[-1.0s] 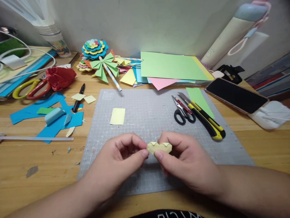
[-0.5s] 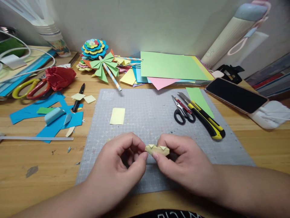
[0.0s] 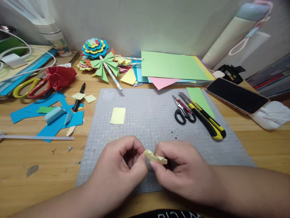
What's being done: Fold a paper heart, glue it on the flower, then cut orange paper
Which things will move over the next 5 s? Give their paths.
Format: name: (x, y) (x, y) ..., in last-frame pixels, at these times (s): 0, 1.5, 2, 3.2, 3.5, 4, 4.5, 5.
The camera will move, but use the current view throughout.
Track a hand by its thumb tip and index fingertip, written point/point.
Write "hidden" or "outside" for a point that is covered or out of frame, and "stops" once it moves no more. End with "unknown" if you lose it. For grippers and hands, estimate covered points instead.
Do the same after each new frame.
small yellow paper heart: (155, 158) (159, 150) (157, 151) (148, 160) (148, 142) (145, 142) (146, 146) (145, 145)
left hand: (148, 156)/(144, 162) (148, 145)/(145, 156) (148, 147)/(143, 166) (147, 146)/(145, 144) (135, 132)/(137, 138) (139, 137)/(134, 143) (150, 145)/(139, 153) (149, 147)/(137, 154)
right hand: (153, 162)/(171, 172) (149, 159)/(165, 163) (151, 154)/(162, 162) (149, 151)/(156, 159) (153, 137)/(160, 147) (153, 140)/(158, 146) (153, 144)/(157, 149) (152, 144)/(155, 148)

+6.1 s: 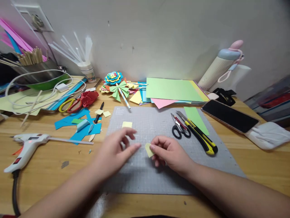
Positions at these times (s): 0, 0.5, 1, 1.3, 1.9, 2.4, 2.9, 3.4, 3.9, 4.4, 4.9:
small yellow paper heart: (149, 150) (153, 138) (154, 137) (152, 140) (147, 147) (145, 149) (145, 150) (146, 150) (147, 154) (149, 148) (147, 148)
white hot glue gun: (28, 147) (47, 141) (59, 137) (108, 149) (112, 152) (111, 157) (111, 157) (110, 157) (107, 152) stops
right hand: (148, 146)/(152, 151) (156, 135)/(158, 141) (155, 135)/(157, 137) (153, 139)/(153, 139) (149, 152)/(144, 141) (149, 154)/(142, 137) (148, 153)/(142, 138) (148, 153)/(142, 138) (149, 155)/(144, 139) (149, 153)/(152, 146) (150, 150)/(149, 146)

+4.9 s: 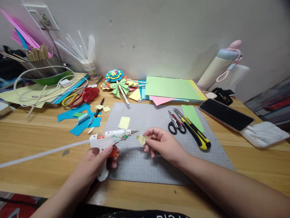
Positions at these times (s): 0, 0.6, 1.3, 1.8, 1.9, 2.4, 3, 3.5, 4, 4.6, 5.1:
white hot glue gun: (106, 143) (108, 146) (108, 148) (106, 150) (106, 150) (106, 151) (106, 152) (104, 152) (103, 151) (103, 148) (103, 148)
left hand: (115, 144)/(118, 154) (115, 150)/(108, 175) (115, 153)/(106, 178) (114, 155)/(108, 179) (114, 154)/(107, 178) (112, 156)/(108, 180) (113, 158)/(108, 179) (111, 158)/(109, 176) (110, 157)/(108, 178) (109, 152)/(110, 167) (110, 151)/(110, 167)
right hand: (144, 141)/(144, 138) (146, 141)/(144, 129) (146, 140)/(144, 130) (145, 144)/(144, 134) (146, 144)/(144, 134) (147, 144)/(144, 136) (147, 145)/(144, 136) (148, 144)/(146, 135) (147, 144)/(146, 134) (143, 143)/(144, 142) (143, 139)/(142, 136)

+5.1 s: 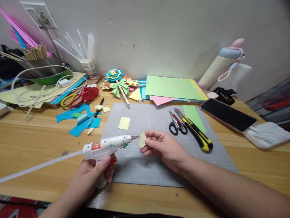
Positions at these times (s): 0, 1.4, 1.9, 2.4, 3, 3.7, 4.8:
small yellow paper heart: (143, 140) (142, 147) (142, 147) (144, 141) (142, 141) (144, 140) (146, 134)
white hot glue gun: (102, 150) hidden (40, 129) stops
right hand: (144, 141)/(142, 137) (148, 147)/(146, 148) (148, 146)/(146, 147) (145, 142)/(146, 140) (144, 142)/(146, 138) (145, 140)/(146, 135) (148, 137)/(147, 127)

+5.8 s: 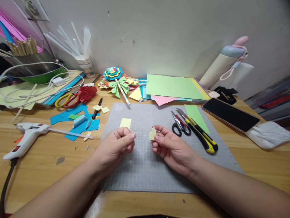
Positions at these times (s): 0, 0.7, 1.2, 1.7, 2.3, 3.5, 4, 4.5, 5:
small yellow paper heart: (152, 134) (149, 141) (149, 145) (151, 153) (148, 145) (147, 148) (147, 150) (147, 149) (150, 145)
left hand: (137, 133)/(129, 142) (143, 144)/(141, 147) (142, 145)/(141, 153) (148, 150)/(143, 157) (146, 147)/(142, 148) (146, 147)/(144, 154) (147, 150)/(145, 159) (149, 152)/(144, 155) (142, 141)/(140, 148)
right hand: (155, 137)/(154, 128) (151, 145)/(152, 134) (149, 148)/(149, 139) (148, 149)/(154, 158) (145, 151)/(148, 157) (148, 150)/(155, 157) (148, 153)/(155, 159) (148, 153)/(155, 159) (152, 147)/(158, 153)

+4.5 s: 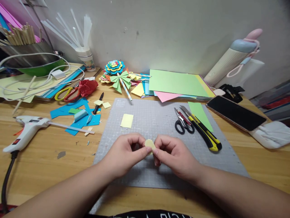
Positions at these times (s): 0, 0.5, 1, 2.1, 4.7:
small yellow paper heart: (150, 145) (153, 142) (155, 139) (157, 129) (175, 108)
left hand: (152, 148)/(147, 152) (145, 137)/(143, 144) (140, 134)/(142, 128) (128, 102)/(126, 99) unknown
right hand: (151, 149)/(158, 156) (156, 143)/(161, 150) (155, 142)/(157, 150) (158, 130)/(161, 137) (177, 111)/(178, 116)

